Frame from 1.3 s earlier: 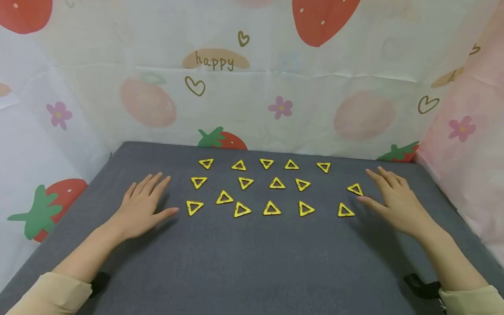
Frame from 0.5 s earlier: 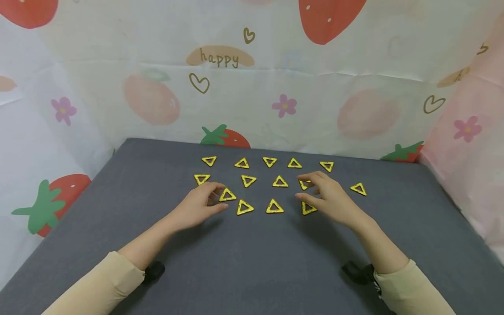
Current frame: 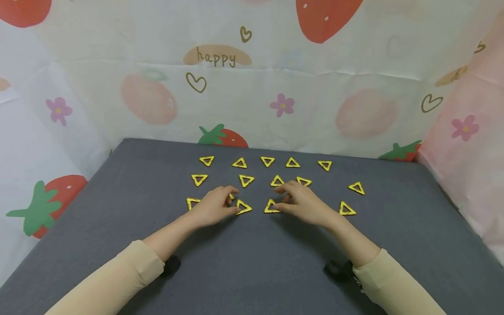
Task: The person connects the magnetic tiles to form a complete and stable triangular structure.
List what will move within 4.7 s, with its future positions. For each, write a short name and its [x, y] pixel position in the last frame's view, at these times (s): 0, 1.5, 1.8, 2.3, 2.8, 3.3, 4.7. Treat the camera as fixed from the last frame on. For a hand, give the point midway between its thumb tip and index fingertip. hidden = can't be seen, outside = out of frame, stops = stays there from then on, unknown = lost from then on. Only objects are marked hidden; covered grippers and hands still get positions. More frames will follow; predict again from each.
yellow and red triangular magnetic tile: [243, 208] [243, 209] [241, 211] [250, 223] [263, 248] [267, 254] [267, 255]
left hand: [238, 198] [240, 204] [239, 202] [247, 212] [261, 234] [264, 240] [261, 247]

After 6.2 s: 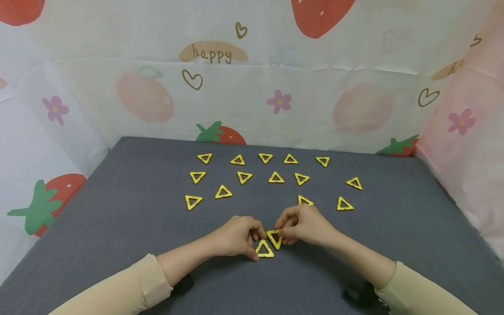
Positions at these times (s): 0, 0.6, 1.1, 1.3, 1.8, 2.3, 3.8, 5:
left hand: [259, 244] [258, 243] [258, 243] [258, 243] [257, 243] [258, 242] [223, 186] [223, 190]
right hand: [273, 226] [272, 231] [269, 233] [268, 235] [266, 237] stops

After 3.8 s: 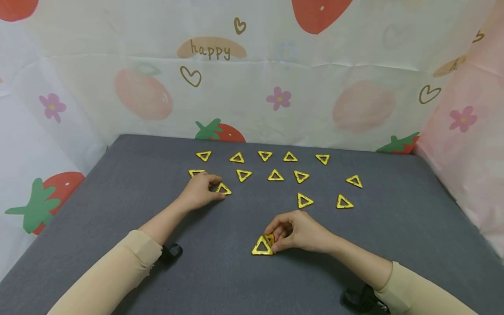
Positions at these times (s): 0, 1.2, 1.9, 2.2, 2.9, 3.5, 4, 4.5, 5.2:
yellow and red triangular magnetic tile: [223, 190] [222, 192] [233, 203] [240, 209] [251, 235] [254, 239] [257, 241] stops
left hand: [223, 184] [222, 188] [233, 195] [240, 202] [249, 229] [251, 234] [254, 236] stops

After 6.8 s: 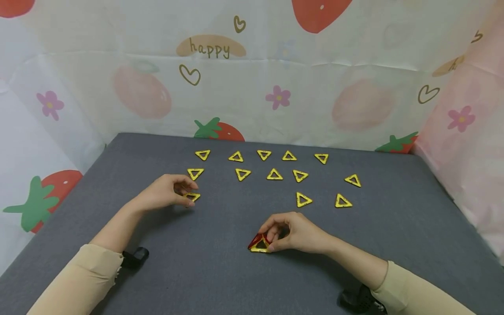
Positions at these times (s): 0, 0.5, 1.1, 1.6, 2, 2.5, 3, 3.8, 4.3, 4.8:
yellow and red triangular magnetic tile: [191, 199] [191, 199] [189, 197] [192, 196] [196, 200] [211, 208] [237, 230] [253, 248] [259, 249] [262, 247]
left hand: [198, 195] [192, 196] [191, 196] [194, 193] [198, 196] [214, 207] [236, 226] [252, 238] [256, 240] [256, 240]

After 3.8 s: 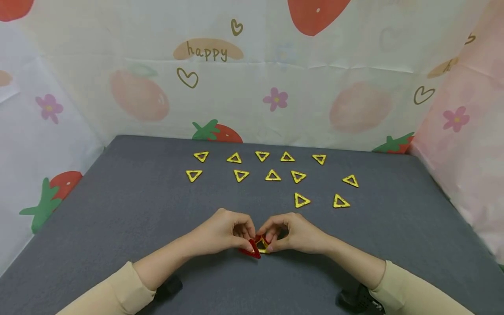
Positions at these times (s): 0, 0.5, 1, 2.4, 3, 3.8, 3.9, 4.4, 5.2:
yellow and red triangular magnetic tile: [261, 248] [261, 246] [262, 247] [260, 248] [260, 247] [304, 203] [317, 195] [369, 180] [383, 189]
yellow and red triangular magnetic tile: [265, 242] [264, 242] [264, 243] [264, 242] [264, 241] [308, 198] [321, 190] [373, 177] [386, 187]
yellow and red triangular magnetic tile: [256, 241] hidden hidden [255, 243] [255, 242] [299, 199] [312, 190] [364, 177] [379, 187]
yellow and red triangular magnetic tile: [251, 249] [258, 250] [260, 248] [259, 247] [259, 246] [303, 203] [316, 195] [368, 182] [382, 191]
left hand: [251, 239] [255, 241] [255, 241] [251, 244] [248, 243] [239, 236] stops
right hand: [258, 237] [258, 237] [258, 238] [257, 239] [257, 236] [301, 197] [312, 189] [360, 175] [373, 183]

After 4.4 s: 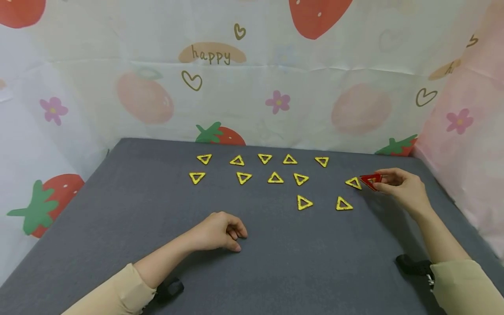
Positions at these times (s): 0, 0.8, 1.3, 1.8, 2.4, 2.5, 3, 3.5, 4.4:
yellow and red triangular magnetic tile: [372, 182] [387, 192] stops
yellow and red triangular magnetic tile: [376, 179] [390, 189] stops
yellow and red triangular magnetic tile: [367, 179] [382, 189] stops
yellow and red triangular magnetic tile: [371, 184] [385, 193] stops
left hand: [241, 238] [241, 238] [241, 238] [241, 238] [222, 201] [214, 192] [196, 173] [199, 175] [198, 176]
right hand: [363, 177] [376, 185] [376, 185] [373, 183] [371, 170] [364, 169] [323, 173] [289, 176] [239, 171]

